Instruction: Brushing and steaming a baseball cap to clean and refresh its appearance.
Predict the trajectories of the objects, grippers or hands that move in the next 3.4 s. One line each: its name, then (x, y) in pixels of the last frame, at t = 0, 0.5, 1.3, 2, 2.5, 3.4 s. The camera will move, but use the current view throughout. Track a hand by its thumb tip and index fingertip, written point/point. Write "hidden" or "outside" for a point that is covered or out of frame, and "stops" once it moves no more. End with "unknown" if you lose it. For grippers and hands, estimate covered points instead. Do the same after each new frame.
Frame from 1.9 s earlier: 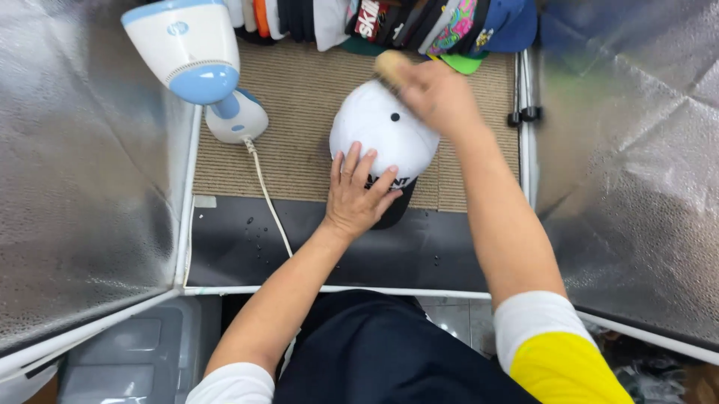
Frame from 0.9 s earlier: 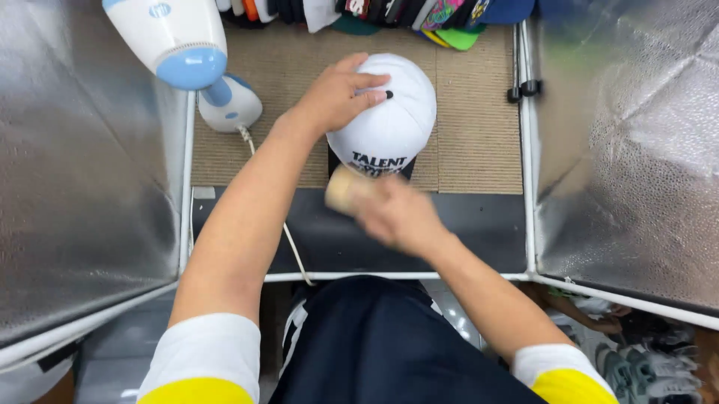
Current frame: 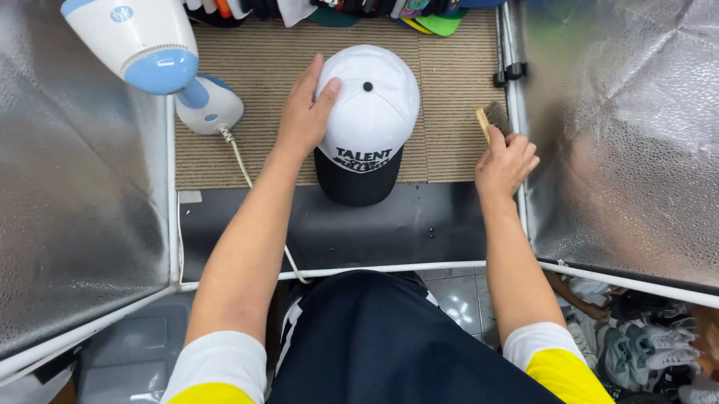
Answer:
white and blue handheld steamer: (175, 76) (175, 76) (175, 76) (175, 78) (177, 63) outside
left hand: (335, 82)/(319, 56) (310, 111)/(304, 105) (324, 157)/(327, 157) (218, 95)/(155, 93) (200, 66)/(168, 53) (336, 34)/(337, 32)
right hand: (497, 152)/(490, 128) (417, 86)/(418, 75) (417, 125)/(416, 113) (401, 113)/(409, 95) (385, 124)/(400, 96) (363, 128)/(371, 107)

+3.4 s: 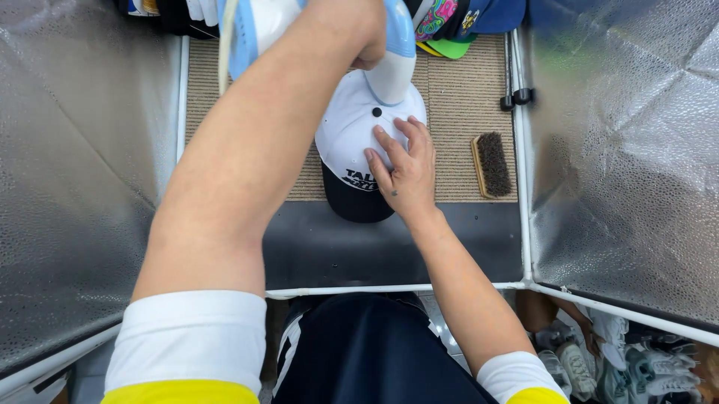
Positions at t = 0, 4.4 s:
white and blue handheld steamer: (331, 28) (254, 58)
left hand: (347, 60)/(348, 58) (282, 100)/(266, 80)

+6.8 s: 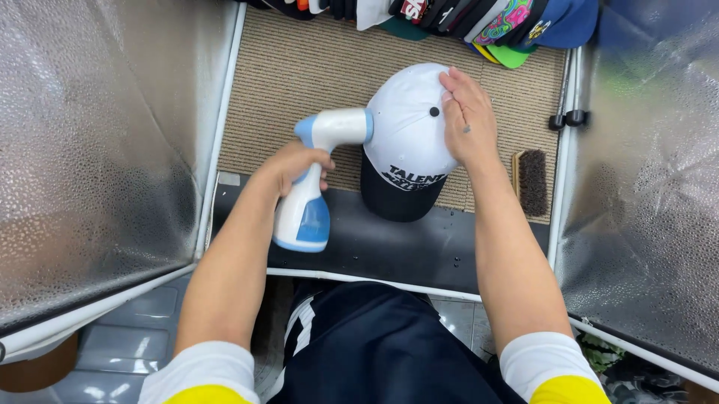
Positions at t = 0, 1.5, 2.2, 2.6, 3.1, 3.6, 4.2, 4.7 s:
white and blue handheld steamer: (315, 171) (302, 162) (327, 99) (342, 150) (324, 187) (328, 177) (329, 185) (337, 203)
left hand: (331, 166)/(329, 161) (323, 158)/(321, 153) (349, 103)/(347, 93) (351, 134)/(368, 131) (340, 179)/(335, 171) (346, 169)/(342, 167) (347, 179)/(342, 174) (354, 195)/(348, 193)
right hand: (449, 95)/(442, 76) (448, 97)/(441, 78) (458, 95)/(455, 76) (467, 124)/(483, 116) (455, 90)/(467, 69) (434, 83)/(443, 61) stops

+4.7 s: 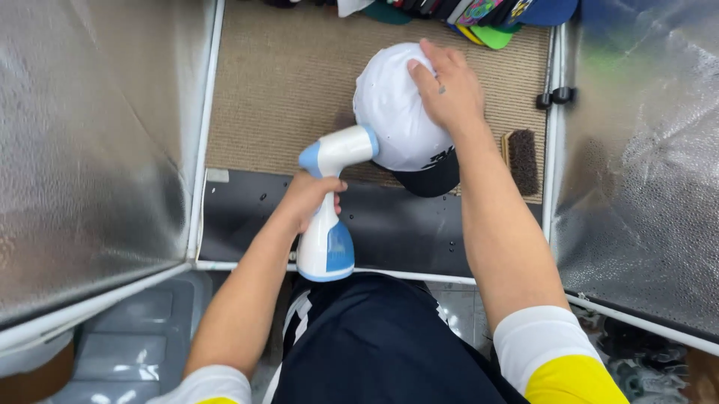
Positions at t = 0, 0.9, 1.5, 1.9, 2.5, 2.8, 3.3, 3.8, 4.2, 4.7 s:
white and blue handheld steamer: (327, 194) (330, 193) (320, 174) (320, 173) (330, 106) (320, 108) (316, 183) (339, 147) (332, 128) (488, 191)
left hand: (343, 185)/(338, 184) (346, 184)/(341, 181) (337, 172)/(332, 170) (337, 174)/(331, 172) (354, 107)/(357, 85) (339, 112)/(341, 90) (327, 181)/(316, 172) (362, 132)/(348, 119) (349, 119)/(337, 113) (500, 229)/(506, 178)
right hand: (417, 65)/(423, 44) (418, 65)/(423, 44) (417, 66)/(423, 45) (420, 64)/(424, 44) (436, 60)/(432, 44) (435, 62)/(431, 47) (442, 60)/(438, 45) (458, 89)/(456, 91) (463, 109)/(468, 109) (458, 210)/(480, 174)

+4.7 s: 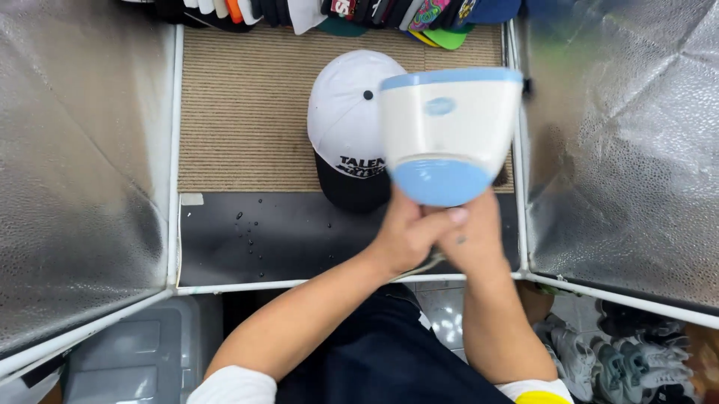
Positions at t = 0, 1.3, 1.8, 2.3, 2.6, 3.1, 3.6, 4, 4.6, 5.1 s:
white and blue handheld steamer: (445, 180) (466, 73) (479, 58) (441, 51) (466, 59) (478, 134) (460, 156) (457, 149) (470, 75) (473, 34)
left hand: (460, 215)/(459, 165) (368, 105)/(353, 63) (371, 103)/(344, 55) (338, 62)/(343, 43) stops
right hand: (419, 202)/(437, 164) (433, 80)/(450, 38) (440, 80)/(461, 32) (413, 65)/(433, 21) (434, 78)/(457, 35) (459, 129)/(459, 115) (441, 152)/(445, 150) (439, 142)/(441, 135) (444, 86)/(466, 44) (435, 65)/outside

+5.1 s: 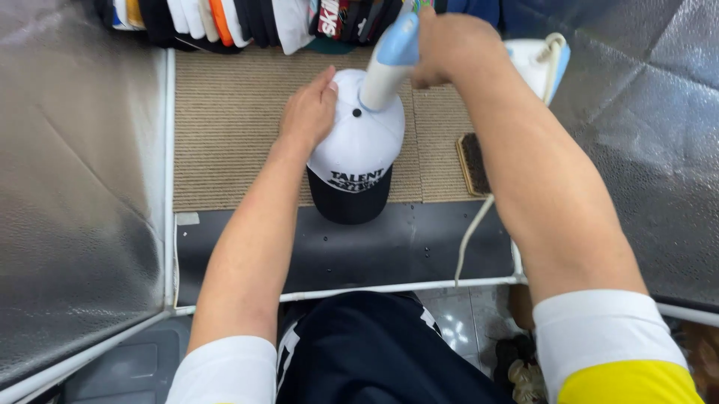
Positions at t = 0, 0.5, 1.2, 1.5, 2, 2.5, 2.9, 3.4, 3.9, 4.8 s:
white and blue handheld steamer: (455, 58) (442, 58) (447, 68) (461, 74) (449, 70) (468, 166) (440, 186) (447, 155) (436, 198) (426, 198)
left hand: (331, 86)/(331, 71) (331, 86)/(331, 71) (331, 86)/(332, 71) (331, 86)/(332, 71) (331, 85)/(332, 70) (329, 88)/(331, 74) (328, 86)/(331, 72) (329, 88)/(329, 74) (350, 89)/(358, 73) (346, 87)/(351, 70)
right hand: (421, 88)/(428, 21) (408, 88)/(420, 35) (416, 93)/(432, 35) (427, 97)/(444, 38) (415, 94)/(435, 21) (453, 166)/(454, 139) (424, 176)/(426, 177) (427, 146)/(430, 149) (419, 211)/(446, 150) (408, 208)/(454, 147)

